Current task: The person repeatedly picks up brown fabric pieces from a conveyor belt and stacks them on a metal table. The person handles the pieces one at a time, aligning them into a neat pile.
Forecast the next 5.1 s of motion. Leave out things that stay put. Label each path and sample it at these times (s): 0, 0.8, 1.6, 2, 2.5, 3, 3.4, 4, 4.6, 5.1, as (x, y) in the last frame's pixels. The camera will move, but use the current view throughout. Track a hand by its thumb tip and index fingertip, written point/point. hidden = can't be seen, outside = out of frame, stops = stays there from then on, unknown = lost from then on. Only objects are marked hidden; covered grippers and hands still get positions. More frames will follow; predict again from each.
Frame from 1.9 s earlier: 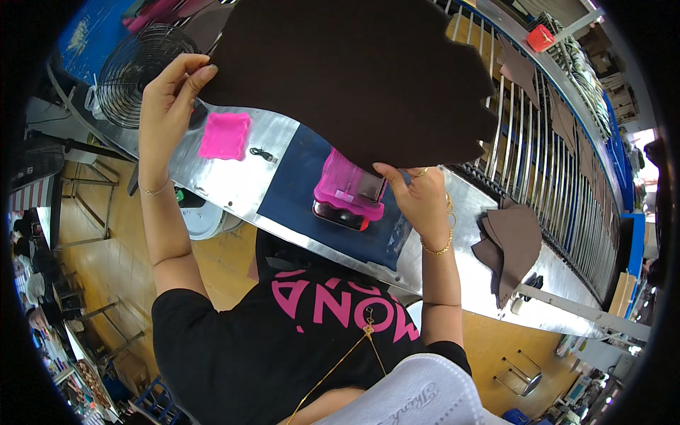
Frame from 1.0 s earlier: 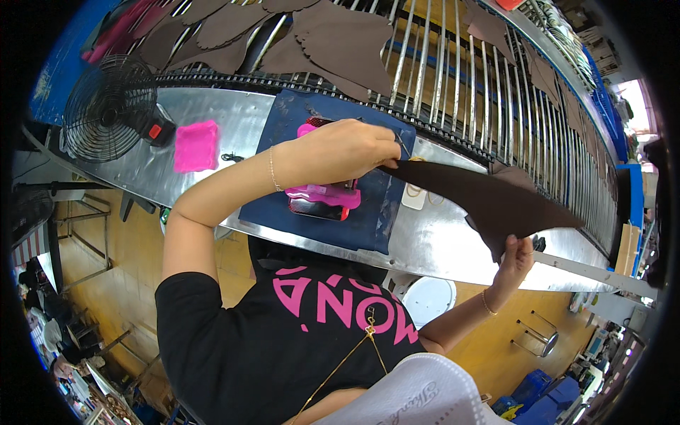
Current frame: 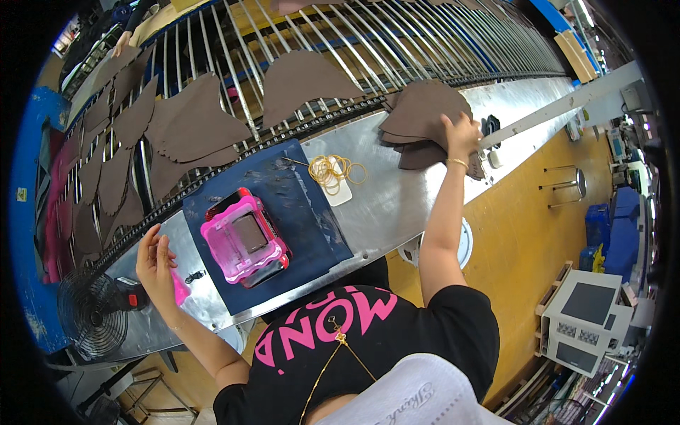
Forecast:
brown fabric piece: (427, 110) (363, 106) (161, 211) (274, 212) (310, 178) (260, 77) (251, 95) stops
brown fabric piece: hidden (398, 133) (398, 133) (398, 133) (398, 133) (398, 133) (398, 133) (433, 114) (258, 57) (128, 236)
left hand: (163, 238)/(158, 225) (188, 224)/(177, 206) (125, 293)/(122, 286) (207, 245)/(205, 240) (257, 189)/(246, 167) (163, 240)/(149, 227) (166, 235)/(154, 219) (184, 217)/(175, 201) (174, 205)/(154, 181) (120, 288)/(117, 280)
right hand: (441, 117)/(457, 114) (455, 104)/(459, 92) (251, 216)/(239, 209) (354, 195)/(354, 187) (443, 129)/(444, 113) (286, 88)/(293, 76) (343, 91)/(358, 90) (461, 142)/(473, 142) (397, 105)/(398, 78) (246, 220)/(244, 214)

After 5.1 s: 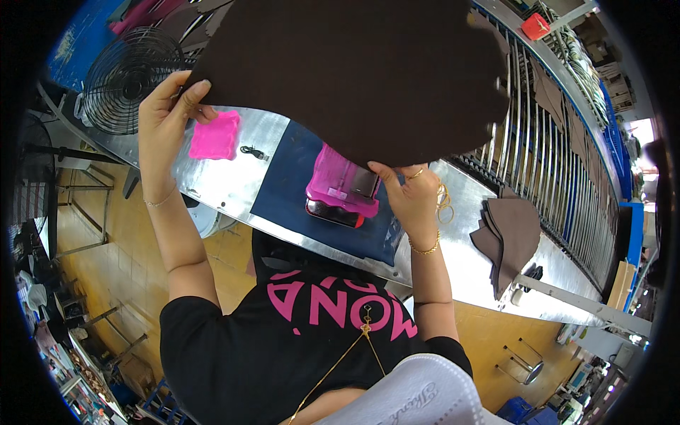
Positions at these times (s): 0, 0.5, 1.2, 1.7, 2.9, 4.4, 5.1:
brown fabric piece: (356, 69) (430, 198) (520, 183) (469, 68) (415, 61) stops
brown fabric piece: (516, 228) (516, 228) (516, 228) (516, 228) (515, 227) (380, 148) (527, 202)
left hand: (203, 89)/(207, 80) (328, 145)/(329, 140) (455, 81)/(472, 52) (232, 77)/(224, 48) (307, 104)/(309, 73) (273, 129)/(271, 128) (481, 178)/(504, 131)
right hand: (376, 166)/(380, 161) (446, 229)/(443, 218) (551, 231)/(546, 237) (445, 80)/(453, 76) (505, 260)/(509, 274) (423, 201)/(419, 188) (558, 273)/(564, 267)

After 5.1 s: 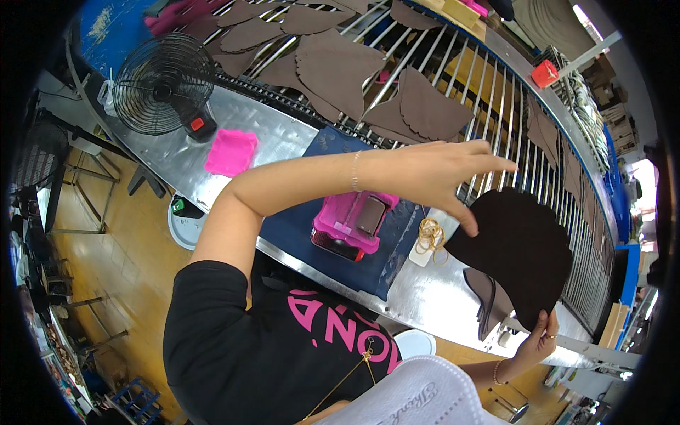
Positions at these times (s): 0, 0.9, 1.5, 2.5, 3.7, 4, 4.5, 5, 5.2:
brown fabric piece: (517, 246) (391, 48) stops
brown fabric piece: hidden (510, 265) (504, 275) (543, 208) (470, 259) (505, 268) (447, 119) (448, 118) (474, 132)
brown fabric piece: hidden hidden hidden hidden (512, 256) (509, 264) (505, 272) stops
left hand: (474, 224)/(500, 182) (378, 66)/(367, 59) (372, 65)/(371, 77) (401, 145)/(406, 114) (379, 214)/(379, 204) (482, 243)/(496, 212) (407, 116)/(400, 99) (396, 106)/(385, 92) (389, 107)/(385, 92)
right hand: (544, 313)/(550, 307) (518, 303)/(525, 298) (500, 306)/(505, 313) (525, 276)/(531, 265) (478, 295)/(484, 290) (524, 323)/(527, 319) (499, 303)/(509, 309) (492, 304)/(506, 317) (498, 306)/(508, 314)

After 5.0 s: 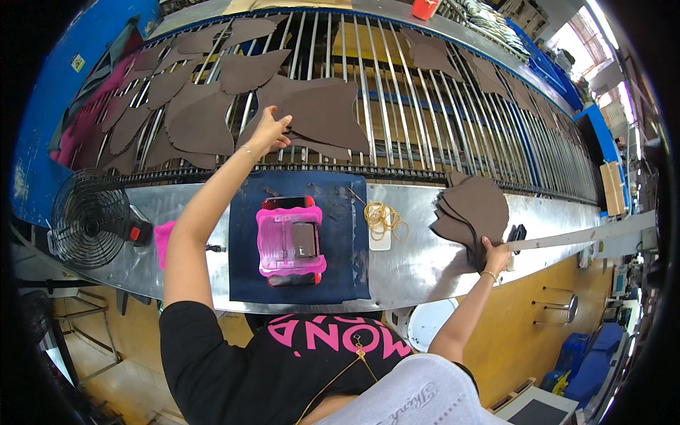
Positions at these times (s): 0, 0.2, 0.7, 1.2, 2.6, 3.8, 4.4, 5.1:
brown fabric piece: (319, 112) (282, 117) stops
brown fabric piece: (478, 209) (480, 208) (414, 121) (243, 153) (409, 125) (403, 143) stops
brown fabric piece: hidden hidden (486, 220) (486, 220) (486, 220) (465, 150) (241, 158) (400, 233)
left hand: (289, 118)/(275, 110) (278, 126)/(270, 112) (297, 146)/(296, 133) (146, 215)/(146, 211) (204, 225)/(197, 202) (253, 197)/(250, 168) (141, 210)/(139, 200) (299, 230)/(296, 225)
right hand: (482, 238)/(503, 242) (488, 238)/(503, 239) (447, 195)/(452, 179) (311, 227)/(303, 218) (440, 136)/(442, 130) (488, 202)/(488, 189) (305, 225)/(311, 222) (437, 256)/(440, 252)

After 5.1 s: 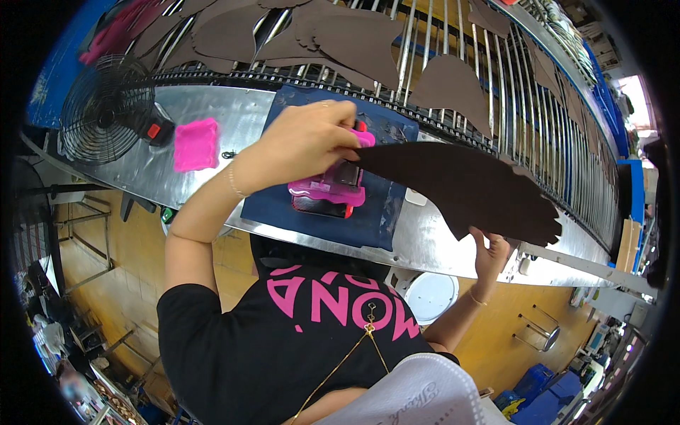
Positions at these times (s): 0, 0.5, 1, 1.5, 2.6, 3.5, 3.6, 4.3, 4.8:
brown fabric piece: (467, 189) (506, 121) (449, 69) (387, 70) stops
brown fabric piece: (517, 200) (517, 200) (517, 200) (517, 198) (322, 33) (478, 207) (504, 207) (483, 76) (439, 54)
left hand: (349, 154)/(347, 148) (385, 92)/(395, 48) (259, 99)/(247, 58) (290, 95)/(286, 53) (185, 79)/(192, 74) (373, 155)/(376, 154) (411, 154)/(412, 152) (538, 33)/(570, 17) (256, 79)/(231, 34)
right hand: (470, 231)/(474, 229) (534, 167)/(541, 162) (473, 91)/(476, 93) (516, 229)/(520, 236) (374, 137)/(384, 124) (478, 241)/(484, 238) (505, 245)/(510, 242) (484, 111)/(484, 111) (460, 80)/(461, 88)

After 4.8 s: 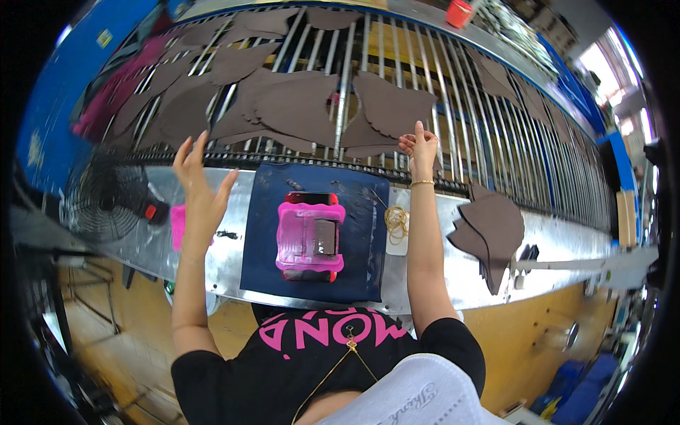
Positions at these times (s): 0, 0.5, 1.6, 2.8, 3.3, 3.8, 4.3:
brown fabric piece: (393, 104) (375, 102) stops
brown fabric piece: (496, 225) (496, 222) (506, 208) (312, 239) (468, 234) (417, 151) (317, 63)
brown fabric piece: hidden hidden (486, 232) (486, 232) (486, 232) (486, 232) (494, 221)
left hand: (231, 171)/(202, 134) (252, 170)/(221, 132) (279, 191)/(254, 147) (255, 218)/(254, 214) (386, 232)/(408, 190) (375, 135)/(370, 131) (311, 87)/(310, 77)
right hand: (417, 124)/(421, 131) (497, 255)/(506, 263) (525, 237)/(528, 234) (392, 243)/(386, 235) (517, 269)/(518, 263) (544, 228)/(550, 219) (491, 254)/(500, 250)

